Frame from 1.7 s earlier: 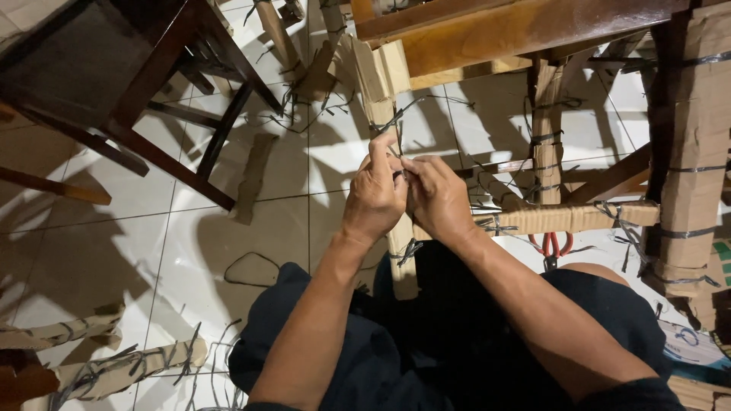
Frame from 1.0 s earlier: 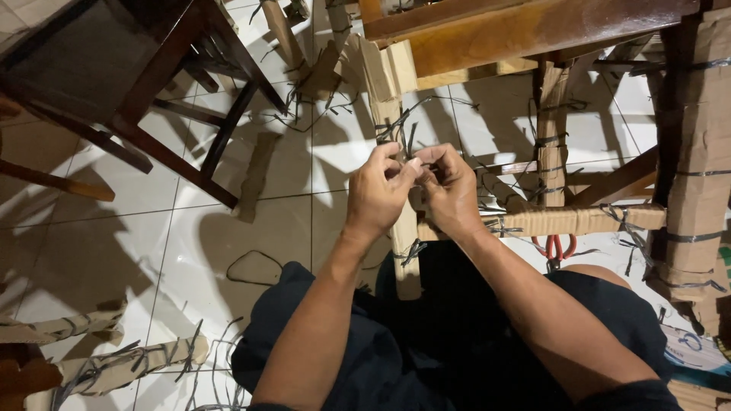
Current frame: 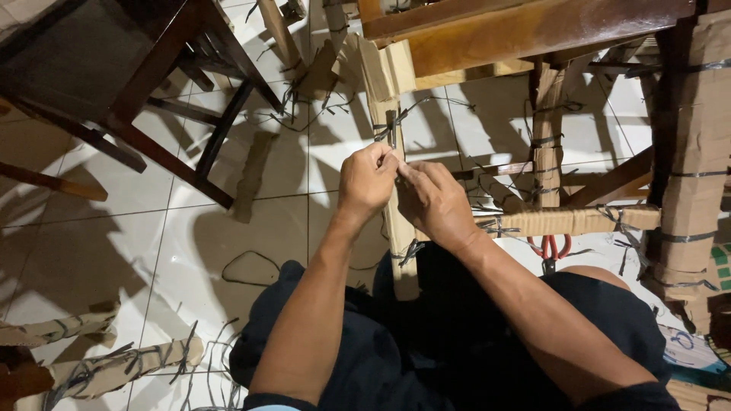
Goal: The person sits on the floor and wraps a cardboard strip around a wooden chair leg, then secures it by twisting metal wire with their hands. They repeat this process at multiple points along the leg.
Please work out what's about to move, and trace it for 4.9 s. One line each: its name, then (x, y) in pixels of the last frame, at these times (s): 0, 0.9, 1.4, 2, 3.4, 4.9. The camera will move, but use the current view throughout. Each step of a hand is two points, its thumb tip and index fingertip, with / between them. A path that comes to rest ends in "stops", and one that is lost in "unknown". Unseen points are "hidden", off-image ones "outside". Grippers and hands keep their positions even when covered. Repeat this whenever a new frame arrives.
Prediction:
dark gray wire tie: (396, 155) (405, 169) stops
left hand: (391, 157)/(396, 167) (396, 181)/(401, 144) (396, 174)/(401, 171) (401, 179)/(399, 180) (411, 205)/(401, 189) (414, 202)/(416, 173)
right hand: (405, 189)/(400, 168) (417, 180)/(417, 177) (407, 171)/(410, 184) (406, 169)/(407, 176) (470, 210)/(467, 208) (491, 316)/(476, 298)

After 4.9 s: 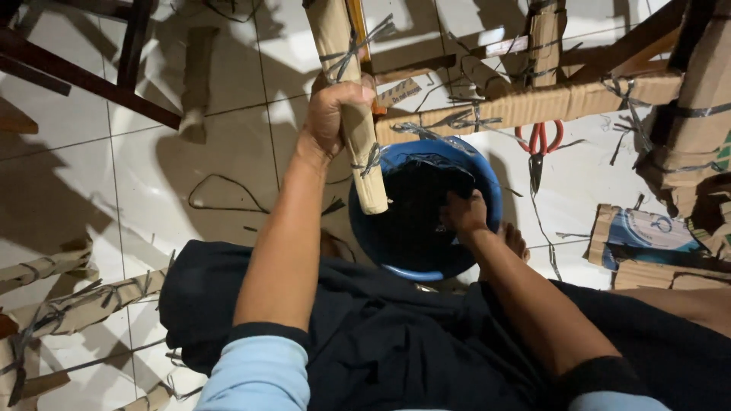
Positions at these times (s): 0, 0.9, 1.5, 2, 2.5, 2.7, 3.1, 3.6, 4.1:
dark gray wire tie: hidden (426, 167) outside (381, 92) (374, 85) (368, 85) (352, 110) (358, 95) (361, 76)
left hand: (367, 97)/(372, 57) (376, 92)/(362, 90) (298, 69)/(314, 83) (353, 100)/(350, 110) (353, 102)/(347, 104) (327, 101)/(329, 121) (353, 116)/(354, 136) (353, 98)/(358, 84) (356, 86)/(364, 90)
right hand: (472, 220)/(457, 203) (458, 185)/(450, 193) outside (371, 108)/(383, 118) (386, 98)/(392, 108) (390, 100)/(397, 108) (367, 140)/(353, 110) (357, 93)/(354, 112) (393, 84)/(394, 78)

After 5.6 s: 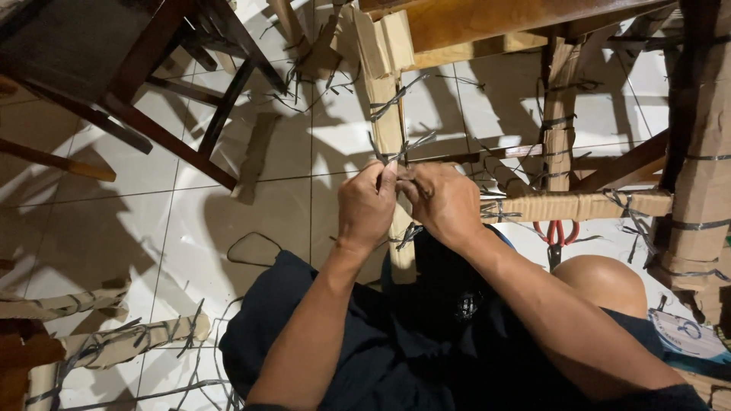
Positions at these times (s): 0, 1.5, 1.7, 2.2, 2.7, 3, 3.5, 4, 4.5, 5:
dark gray wire tie: (395, 171) (398, 190) (401, 188) (401, 184) (401, 183) (396, 181) (408, 179) (400, 181) (410, 181) (411, 175)
left hand: (391, 165)/(387, 190) (402, 210)/(394, 193) (402, 194)/(395, 193) (392, 192)/(393, 186) (390, 190)/(394, 191) (378, 188)/(381, 188) (394, 175)/(397, 188) (387, 171)/(391, 185) (412, 196)/(413, 179) (412, 182)/(406, 193)
right hand: (403, 188)/(405, 178) (399, 194)/(415, 206) (400, 189)/(411, 198) (403, 186)/(416, 192) (421, 185)/(431, 181) (444, 187)/(451, 186) (429, 167)/(433, 184) (423, 190)/(429, 191) (430, 189)/(434, 205) (419, 167)/(407, 162)

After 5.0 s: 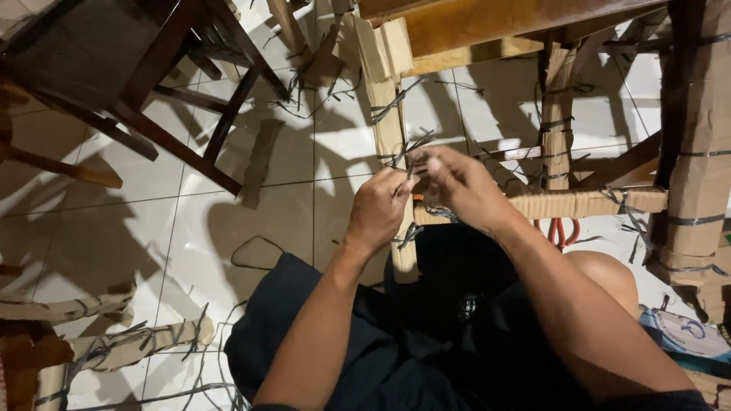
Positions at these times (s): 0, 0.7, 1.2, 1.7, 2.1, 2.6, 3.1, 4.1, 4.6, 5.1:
left hand: (413, 182)/(407, 193) (404, 175)/(405, 184) (392, 175)/(391, 152) (403, 195)/(400, 150) (399, 190)/(397, 150) (396, 188)/(394, 178) (400, 193)/(399, 181) (382, 196)/(380, 198) (393, 194)/(370, 179) (417, 201)/(392, 194)
right hand: (419, 166)/(407, 162) (407, 189)/(414, 185) (403, 186)/(409, 187) (409, 179)/(413, 177) (408, 191)/(410, 185) (405, 187)/(407, 194) (400, 184)/(401, 194) (427, 201)/(428, 189) (519, 159)/(511, 134) (506, 277)/(508, 275)

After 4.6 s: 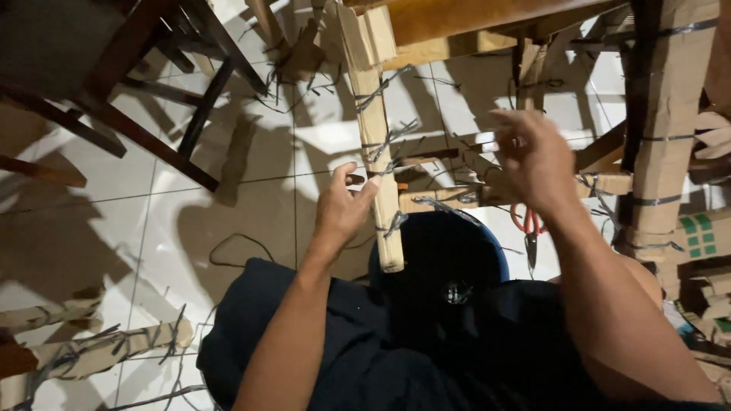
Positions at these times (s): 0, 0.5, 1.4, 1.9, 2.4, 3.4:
wooden chair with cardboard-wrapped legs: (531, 91) (531, 91) (531, 91) (531, 91) (533, 93) (482, 111)
blue plastic basin of ties: (440, 263) (440, 263) (544, 268) (611, 275) stops
left hand: (376, 182)/(352, 169) (400, 189)/(375, 185) (403, 183)/(376, 188) (408, 168)/(376, 170) (399, 125)/(398, 127) (332, 188)/(331, 193)
right hand: (497, 147)/(489, 122) (487, 261)/(488, 260) (602, 288)/(611, 285) (702, 238)/(704, 243) (646, 177)/(642, 193) (575, 218)/(579, 239)

